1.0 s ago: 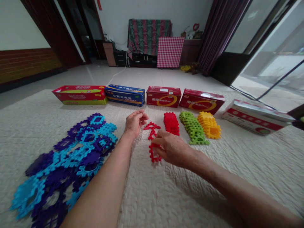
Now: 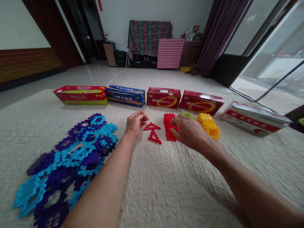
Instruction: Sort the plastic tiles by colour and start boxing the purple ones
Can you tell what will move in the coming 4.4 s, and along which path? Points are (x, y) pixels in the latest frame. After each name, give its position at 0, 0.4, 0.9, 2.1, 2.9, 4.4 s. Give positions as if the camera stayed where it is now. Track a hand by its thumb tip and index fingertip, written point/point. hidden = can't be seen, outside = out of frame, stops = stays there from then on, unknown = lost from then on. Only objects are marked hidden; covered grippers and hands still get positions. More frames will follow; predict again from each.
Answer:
red and yellow carton: (82, 95) (82, 95) (82, 95) (81, 95) (94, 136) (144, 161)
red triangular tile: (152, 127) (155, 128) (148, 136) (98, 146) stops
red triangular tile: (154, 137) (151, 136) hidden (87, 157) stops
left hand: (144, 116)/(145, 113) (150, 123)/(157, 119) (145, 135)/(148, 137) (95, 101)/(95, 93) (103, 158)/(113, 157) (127, 158)/(132, 154)
right hand: (171, 129)/(172, 129) (149, 152)/(145, 140) (145, 161)/(142, 150) (132, 134)/(126, 135) (119, 171)/(146, 126) (167, 202)/(191, 165)

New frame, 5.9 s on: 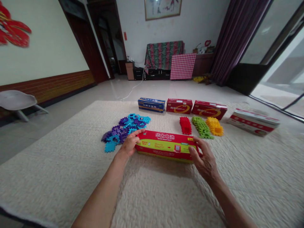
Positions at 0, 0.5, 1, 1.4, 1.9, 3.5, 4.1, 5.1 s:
red and yellow carton: (166, 145) (153, 133) (153, 122) (149, 111) (162, 106) (144, 108) (144, 110) (140, 107)
left hand: (139, 141)/(145, 128) (128, 131)/(132, 120) (128, 121)/(130, 110) (129, 113)/(128, 104) (145, 100)/(145, 96) (130, 104)/(131, 101) (129, 106)/(130, 102) (136, 109)/(138, 107)
right hand: (191, 147)/(192, 139) (172, 142)/(179, 127) (173, 135)/(179, 126) (171, 142)/(172, 130) (171, 143)/(167, 135) (169, 142)/(166, 137) stops

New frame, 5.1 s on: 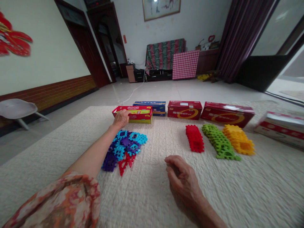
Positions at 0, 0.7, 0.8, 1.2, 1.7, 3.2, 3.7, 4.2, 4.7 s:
pile of purple and blue tiles: (121, 147) (116, 153) (117, 154) (116, 154) (124, 155) (118, 159) stops
solid light blue square tile: hidden hidden hidden (142, 150) (142, 150) (158, 132) (178, 153) (179, 156) (180, 157)
light blue cut-out tile: hidden hidden hidden hidden hidden hidden (173, 144) (174, 151) (172, 154)
left hand: (129, 116)/(132, 113) (129, 130)/(129, 131) (131, 129)/(131, 130) (100, 133)/(103, 136) (111, 130)/(118, 132) (157, 132)/(156, 130) (177, 144)/(174, 149) (177, 146)/(174, 152) (163, 141)/(164, 144)
right hand: (171, 167)/(166, 164) (170, 166)/(165, 162) (170, 167)/(165, 162) (169, 166)/(165, 162) (169, 167)/(165, 163) (174, 165)/(168, 159) (175, 159)/(179, 148) (175, 160)/(178, 150) (177, 161)/(179, 149)

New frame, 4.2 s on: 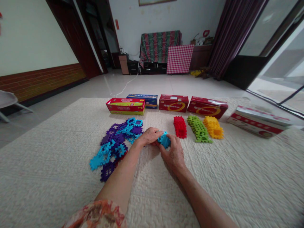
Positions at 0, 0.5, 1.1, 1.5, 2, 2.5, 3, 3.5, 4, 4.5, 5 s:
solid light blue square tile: (164, 139) (166, 141) (166, 139) (161, 122) (162, 123) (162, 123) hidden hidden hidden hidden hidden
light blue cut-out tile: (161, 137) (160, 140) (160, 141) (160, 141) (160, 141) (161, 141) (160, 122) (160, 122) (160, 122) hidden hidden
light blue cut-out tile: hidden (155, 136) hidden hidden hidden hidden hidden hidden (148, 134) (157, 121) (159, 121)
left hand: (164, 133)/(161, 138) (153, 130)/(154, 132) (150, 131)/(157, 128) (148, 126)/(152, 122) (155, 130)/(156, 128) (151, 129)/(154, 129) (151, 127)/(155, 123) (147, 122)/(151, 119) (144, 122)/(147, 118) (146, 122)/(148, 119) (147, 123)/(149, 119)
right hand: (162, 144)/(165, 136) (164, 145)/(166, 136) (164, 144)/(166, 135) (162, 126)/(161, 119) (162, 137)/(159, 129) (162, 146)/(161, 138) (162, 126)/(160, 120) (156, 132)/(152, 127) (148, 138)/(145, 132) (159, 125)/(157, 118) (160, 125)/(157, 116)

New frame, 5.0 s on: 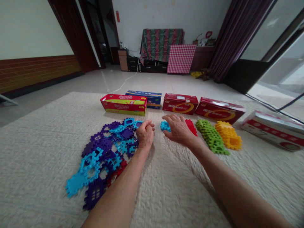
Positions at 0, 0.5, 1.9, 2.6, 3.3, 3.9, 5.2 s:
light blue cut-out tile: hidden (137, 125) (152, 129) (167, 129) (168, 126) (167, 121) hidden
light blue cut-out tile: hidden (128, 122) hidden (156, 129) (156, 129) (156, 127) (170, 120)
left hand: (149, 126)/(152, 121) (149, 126)/(152, 121) (142, 123)/(144, 120) (152, 131)/(157, 127) (153, 130)/(157, 127) (153, 129)/(158, 125) (158, 126)/(161, 129)
right hand: (166, 130)/(162, 118) (166, 131)/(161, 120) (153, 136)/(151, 129) (167, 137)/(166, 131) (170, 132)/(165, 120) (169, 127)/(164, 115) (173, 125)/(169, 116)

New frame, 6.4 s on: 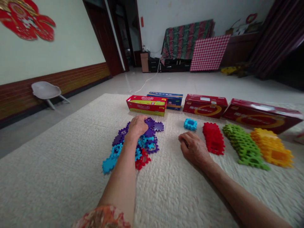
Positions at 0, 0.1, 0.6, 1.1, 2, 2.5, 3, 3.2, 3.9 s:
light blue cut-out tile: (141, 127) (141, 127) (145, 128) (147, 127) (140, 119) (137, 118) (159, 121) (180, 138) (185, 141)
left hand: (144, 124)/(148, 119) (138, 129)/(144, 122) (145, 136)/(147, 123) (148, 135)/(149, 123) (138, 122)/(139, 113) (134, 120)/(136, 111) (155, 120)/(156, 113) (175, 134)/(179, 129) (169, 125)/(173, 123)
right hand: (183, 141)/(179, 141) (183, 141)/(179, 140) (185, 140)/(180, 140) (185, 139)/(180, 139) (185, 140)/(181, 139) (185, 140)/(181, 139) (194, 136)/(188, 134) (196, 138)/(189, 133) (183, 148)/(176, 135)

